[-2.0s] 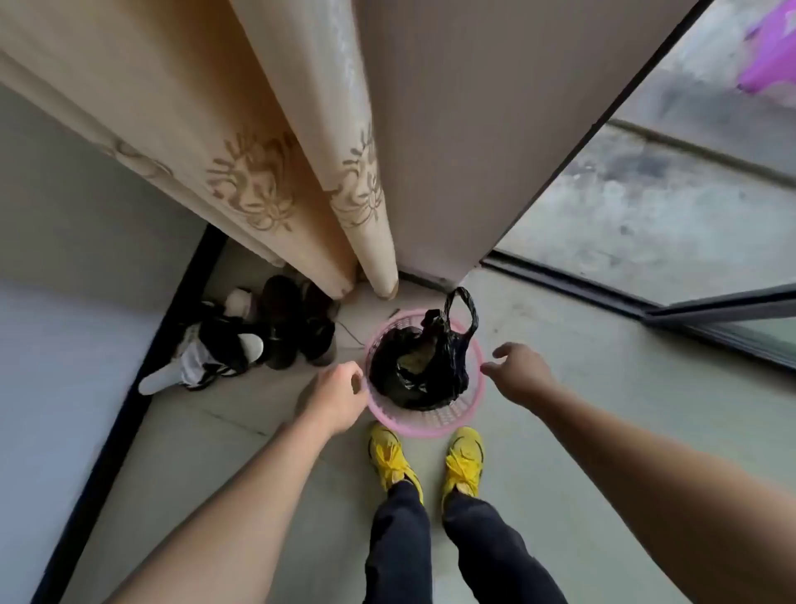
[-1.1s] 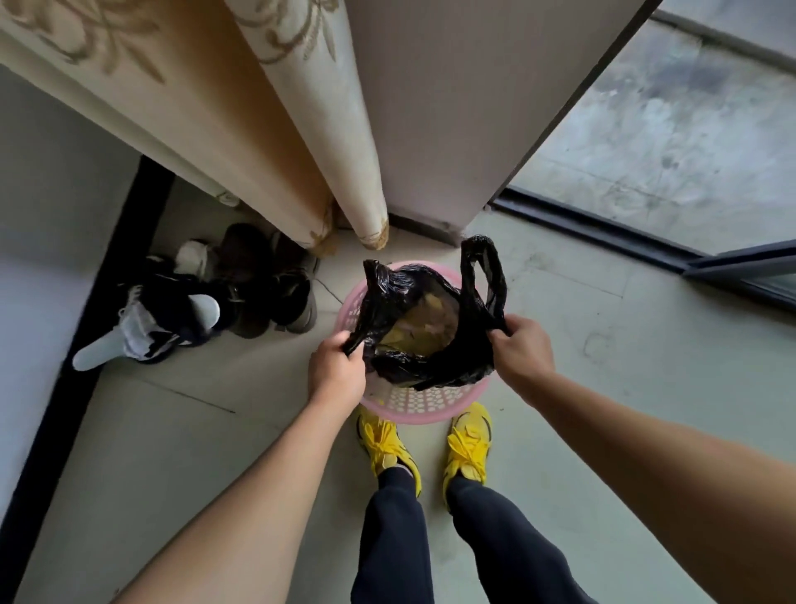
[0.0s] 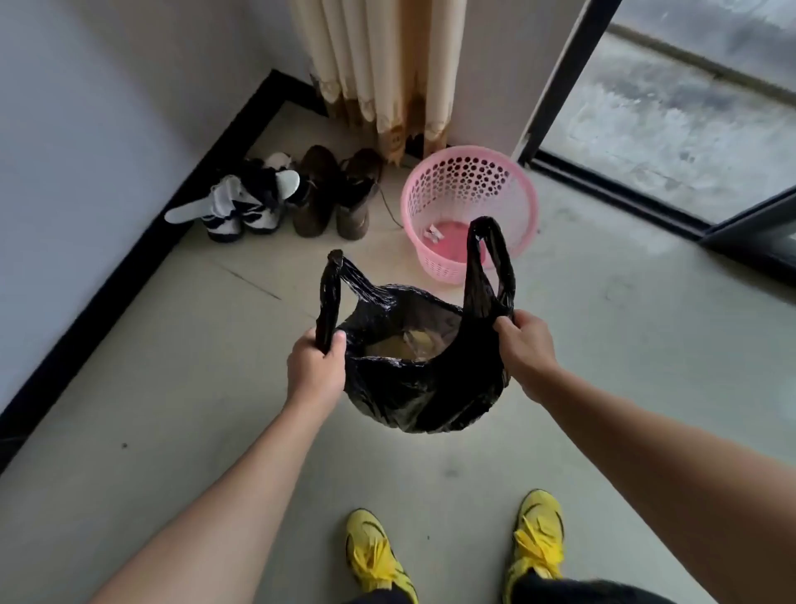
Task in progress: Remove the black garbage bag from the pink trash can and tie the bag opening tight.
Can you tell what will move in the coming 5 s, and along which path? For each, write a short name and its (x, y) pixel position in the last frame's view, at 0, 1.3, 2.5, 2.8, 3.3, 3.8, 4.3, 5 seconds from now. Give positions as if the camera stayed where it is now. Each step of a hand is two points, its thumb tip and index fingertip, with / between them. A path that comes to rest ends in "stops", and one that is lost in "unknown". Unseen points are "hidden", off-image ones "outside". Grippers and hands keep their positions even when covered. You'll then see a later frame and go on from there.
black garbage bag: (420, 364) (432, 387) (432, 379) (432, 375) (440, 374) (443, 379) (438, 378) (436, 373)
left hand: (335, 329)/(334, 351) (417, 363)/(416, 349) (401, 333)/(406, 340) (390, 338)/(390, 344) (421, 340)/(424, 329) (433, 343)/(442, 332) (417, 340)/(418, 337) (411, 337)/(416, 333)
right hand: (502, 322)/(499, 334) (459, 334)/(454, 339) (436, 337)/(439, 339) (466, 305)/(456, 314) (451, 320)/(452, 329) (443, 319)/(433, 325) (439, 338)/(437, 337) (450, 320)/(443, 328)

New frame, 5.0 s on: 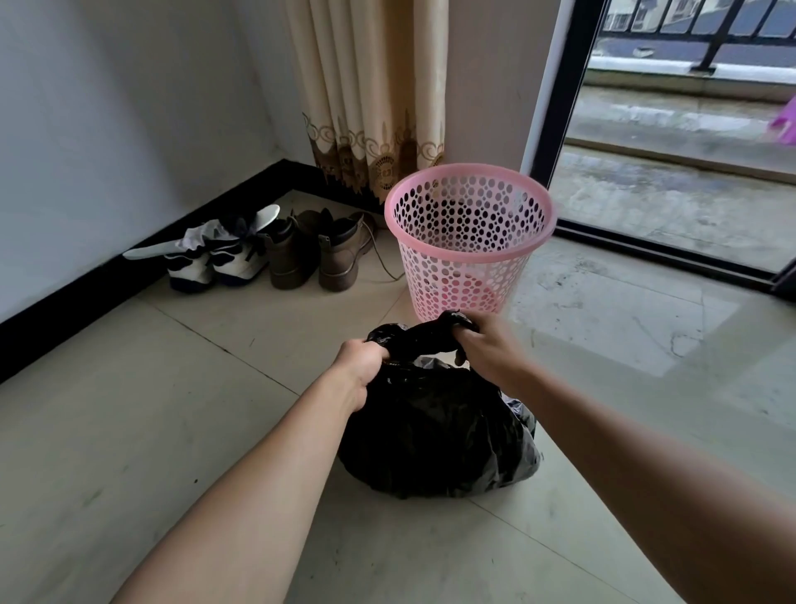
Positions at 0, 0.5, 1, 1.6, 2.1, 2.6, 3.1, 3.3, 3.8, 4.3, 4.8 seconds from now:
black garbage bag: (435, 423) (431, 404) (424, 413) (415, 425) (419, 452) (419, 456) (418, 460) (410, 448) (414, 452) (417, 458) (432, 463)
left hand: (393, 360)/(401, 356) (342, 339)/(337, 326) (311, 372)/(305, 369) (364, 365)/(373, 359) (381, 317)/(388, 309) (370, 342)/(372, 333) (420, 402)/(420, 396) (402, 396)/(407, 391) (420, 392)/(418, 387) (417, 372)/(416, 376) (434, 388)/(449, 376)
right hand: (453, 327)/(443, 339) (527, 317)/(504, 316) (543, 342)/(521, 355) (419, 323)/(414, 340) (387, 408)/(419, 397) (426, 355)/(432, 378) (444, 354)/(437, 374) (436, 380)/(435, 377) (453, 356)/(448, 355) (477, 332)/(475, 344) (487, 343)/(490, 355)

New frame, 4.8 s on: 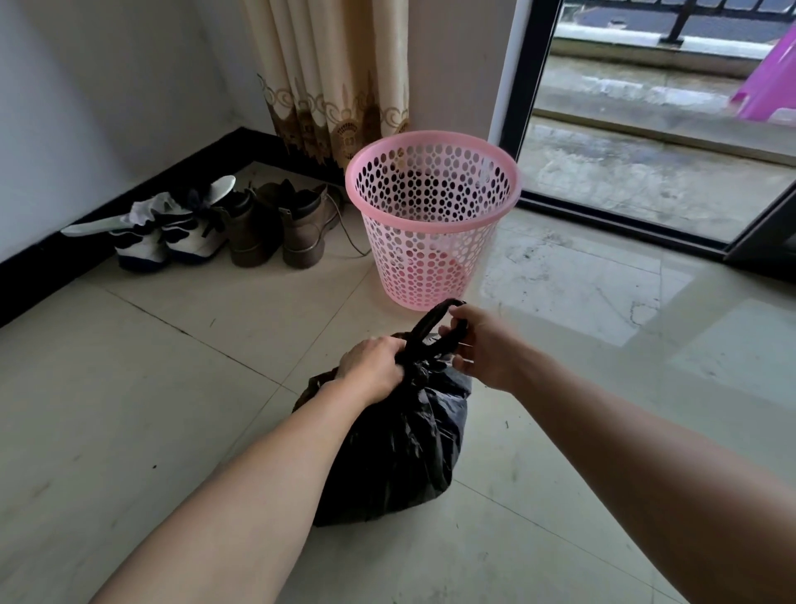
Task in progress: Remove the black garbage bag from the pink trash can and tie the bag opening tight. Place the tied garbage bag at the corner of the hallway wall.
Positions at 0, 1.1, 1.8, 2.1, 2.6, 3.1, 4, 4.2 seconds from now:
black garbage bag: (396, 436) (398, 424) (422, 302) hidden hidden hidden hidden hidden
left hand: (398, 362)/(413, 350) (352, 357)/(356, 348) (234, 353)/(251, 355) unknown
right hand: (450, 315)/(452, 327) (459, 297)/(465, 306) (503, 302)/(514, 320) unknown

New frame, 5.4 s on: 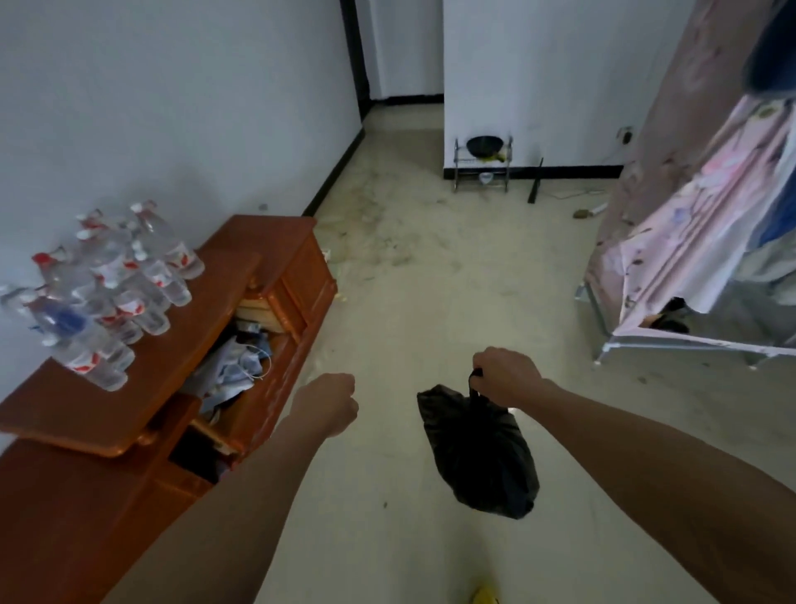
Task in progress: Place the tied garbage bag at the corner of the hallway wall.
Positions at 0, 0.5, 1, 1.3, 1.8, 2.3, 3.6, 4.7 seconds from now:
black garbage bag: (479, 452) (407, 253) (396, 167) (397, 129) (384, 96) (383, 84) (372, 67) (365, 113)
left hand: (351, 399)/(350, 393) (334, 227)/(334, 230) (356, 146)/(354, 149) (352, 115)/(351, 119) (351, 85)/(350, 89) (355, 73)/(355, 73) (355, 64)/(355, 67) (362, 109)/(362, 111)
right hand: (474, 375)/(479, 375) (418, 215)/(424, 217) (402, 139)/(406, 143) (398, 105)/(401, 109) (390, 79)/(393, 81) (385, 69)/(387, 73) (373, 65)/(376, 63) (365, 109)/(365, 112)

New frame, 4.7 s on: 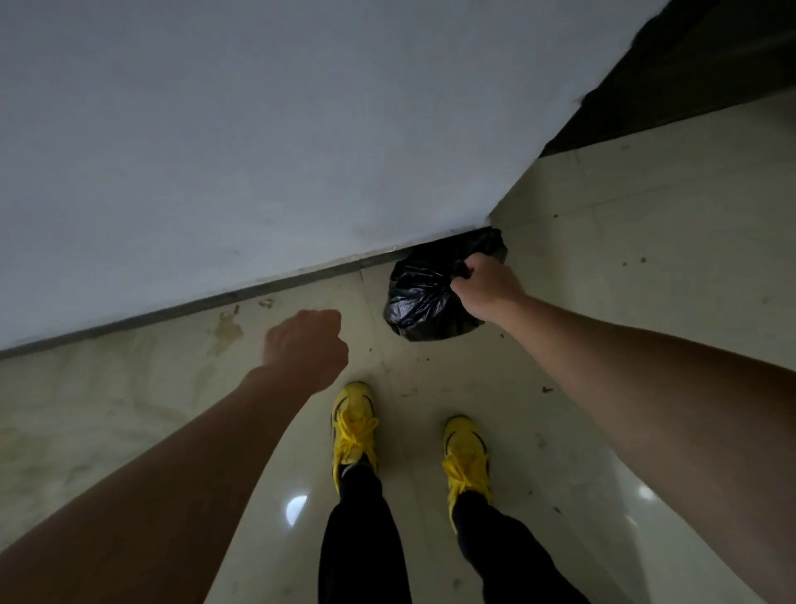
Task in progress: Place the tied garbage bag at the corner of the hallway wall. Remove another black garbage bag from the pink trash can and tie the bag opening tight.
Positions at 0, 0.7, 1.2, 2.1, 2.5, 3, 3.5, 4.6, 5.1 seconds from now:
black garbage bag: (435, 289) (468, 262) (468, 262) hidden hidden hidden hidden hidden hidden
left hand: (336, 330)/(335, 324) outside unknown
right hand: (456, 277)/(461, 271) outside/(48, 530) unknown

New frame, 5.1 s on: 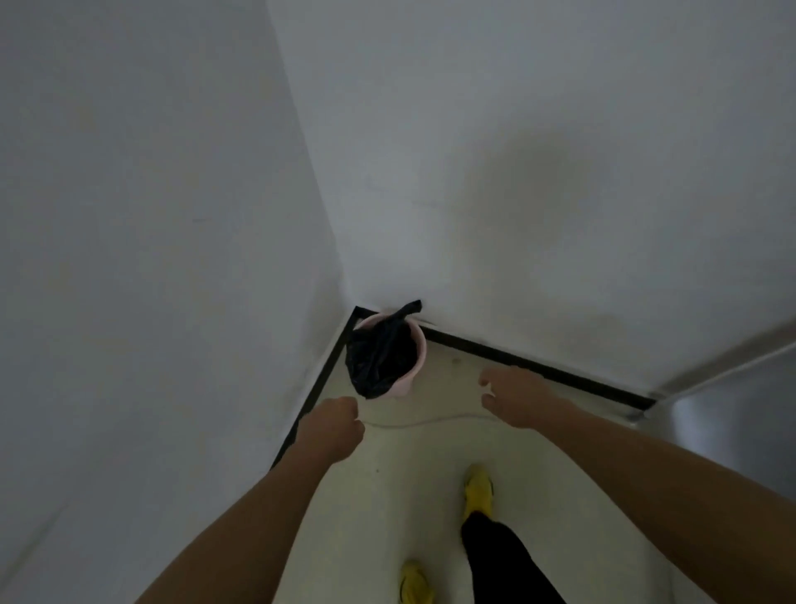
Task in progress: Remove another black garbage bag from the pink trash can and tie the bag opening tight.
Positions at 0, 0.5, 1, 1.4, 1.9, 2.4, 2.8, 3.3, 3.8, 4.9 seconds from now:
black garbage bag: (379, 356) (379, 356) (380, 350) (387, 352) (376, 335) (351, 384) (347, 450) (353, 483) (345, 497) (334, 481)
left hand: (357, 419)/(350, 417) (369, 336)/(365, 338) (357, 334)/(344, 329) (360, 349)/(360, 349) (340, 357)/(344, 355) (309, 424)/(313, 421) (303, 476)/(306, 476) (308, 486)/(313, 484) (290, 496)/(290, 495) (295, 498)/(295, 499)
right hand: (483, 395)/(482, 381) (438, 303)/(438, 301) (405, 302)/(425, 302) (405, 310)/(403, 311) (385, 293)/(383, 298) (358, 345)/(362, 351) (362, 407)/(362, 410) (347, 440)/(348, 443) (328, 436)/(321, 447) (340, 438)/(335, 437)

